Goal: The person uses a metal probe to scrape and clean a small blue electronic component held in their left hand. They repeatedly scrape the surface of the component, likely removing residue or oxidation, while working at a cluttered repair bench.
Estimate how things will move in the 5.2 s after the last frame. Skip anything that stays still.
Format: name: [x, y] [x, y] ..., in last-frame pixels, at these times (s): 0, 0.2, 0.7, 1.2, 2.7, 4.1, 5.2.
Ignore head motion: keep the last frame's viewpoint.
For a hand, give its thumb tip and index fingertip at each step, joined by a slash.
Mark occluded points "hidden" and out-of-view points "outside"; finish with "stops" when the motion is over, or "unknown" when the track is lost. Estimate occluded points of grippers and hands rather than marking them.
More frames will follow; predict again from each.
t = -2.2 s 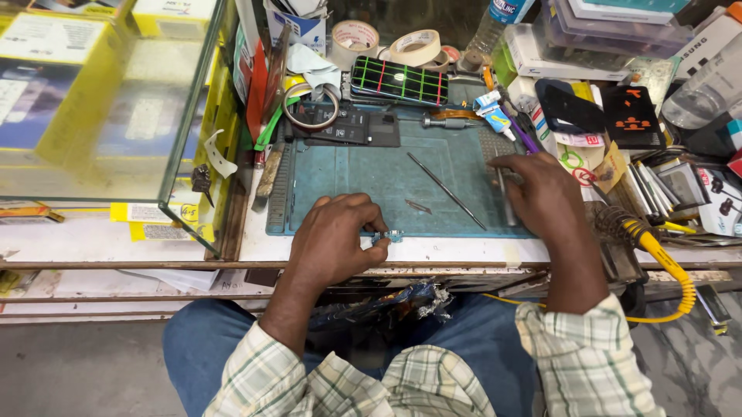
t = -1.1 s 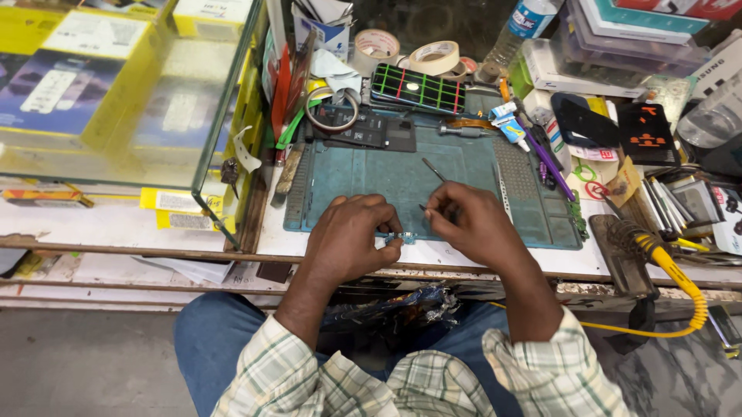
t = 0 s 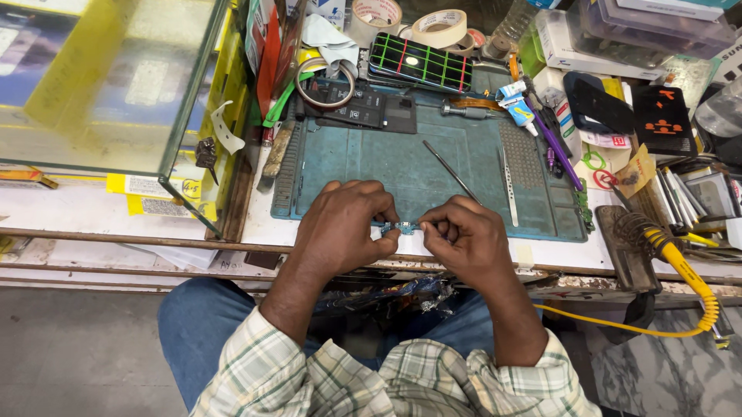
small blue circuit board: [400, 227] [404, 221] [407, 215] [419, 222] [459, 235] stops
small metal scraper blade: [416, 226] [418, 220] [421, 214] [433, 221] [469, 233] stops
left hand: [393, 236]/[386, 224] [398, 231]/[390, 218] [402, 224]/[395, 213] [414, 231]/[408, 220] [453, 245]/[444, 232] stops
right hand: [424, 229]/[425, 221] [425, 222]/[427, 214] [425, 219]/[431, 209] [438, 225]/[445, 216] [478, 241]/[479, 229] [476, 233]/[477, 225] [474, 235]/[477, 227]

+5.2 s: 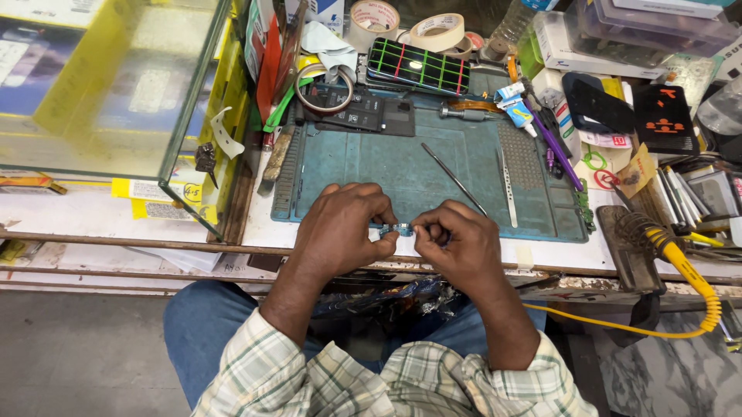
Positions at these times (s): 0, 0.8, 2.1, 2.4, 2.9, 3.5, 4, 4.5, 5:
right hand: [417, 231]/[419, 223] [422, 229]/[422, 222] [417, 221]/[416, 204] [417, 218]/[418, 211] [413, 223]/[423, 201] [415, 218]/[439, 194] stops

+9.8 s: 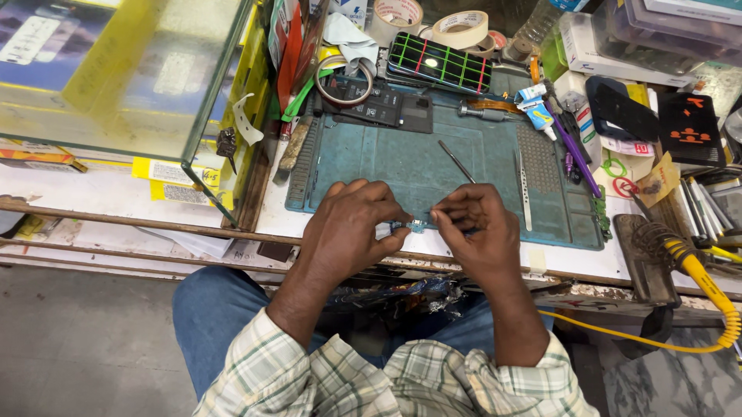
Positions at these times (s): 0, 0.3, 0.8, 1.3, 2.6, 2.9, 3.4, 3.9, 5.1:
small blue circuit board: [409, 226] [410, 225] [411, 223] [410, 222] [410, 222] [409, 220] [394, 222] [402, 221] [405, 218]
small metal scraper blade: [430, 214] [427, 220] [428, 217] [426, 219] [426, 214] [437, 202] [442, 200] [437, 194] hidden
right hand: [437, 214]/[456, 196] [433, 221]/[452, 197] [436, 215]/[459, 194] [432, 218]/[453, 196] [435, 215]/[455, 199] [449, 204]/[459, 182] [445, 209]/[448, 199] [446, 208]/[447, 189] [445, 208]/[443, 204]

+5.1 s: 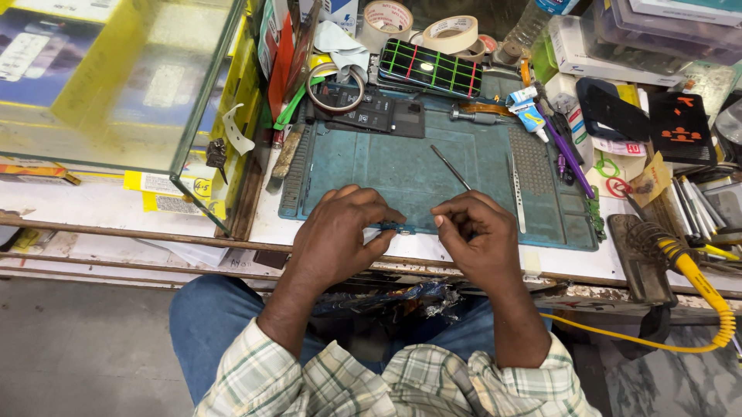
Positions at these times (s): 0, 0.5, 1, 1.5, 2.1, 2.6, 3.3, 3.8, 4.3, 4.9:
silver metal tweezers: [517, 193] [517, 193] [517, 193] [513, 187] [515, 187] [469, 226] [460, 246] stops
left hand: [389, 240]/[399, 222] [389, 239]/[392, 228] [386, 220]/[387, 215] [391, 227]/[387, 217] [392, 238]/[387, 231] [386, 242]/[394, 226] [388, 243]/[391, 226] [386, 242]/[384, 228] stops
right hand: [438, 218]/[436, 214] [444, 205]/[442, 199] [449, 200]/[445, 186] [502, 187]/[504, 175] [517, 186]/[540, 152] [448, 228]/[443, 216] [422, 244]/[425, 236] stops

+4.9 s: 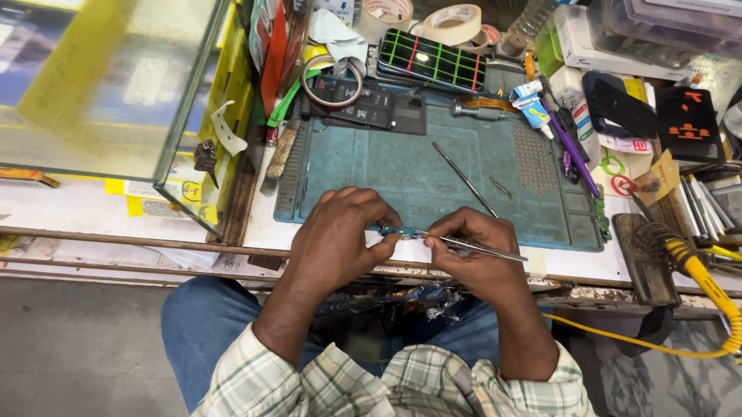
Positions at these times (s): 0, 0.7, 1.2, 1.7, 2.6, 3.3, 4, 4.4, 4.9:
silver metal tweezers: [474, 247] [469, 244] [469, 245] [469, 245] [472, 243] [468, 244] [466, 264] stops

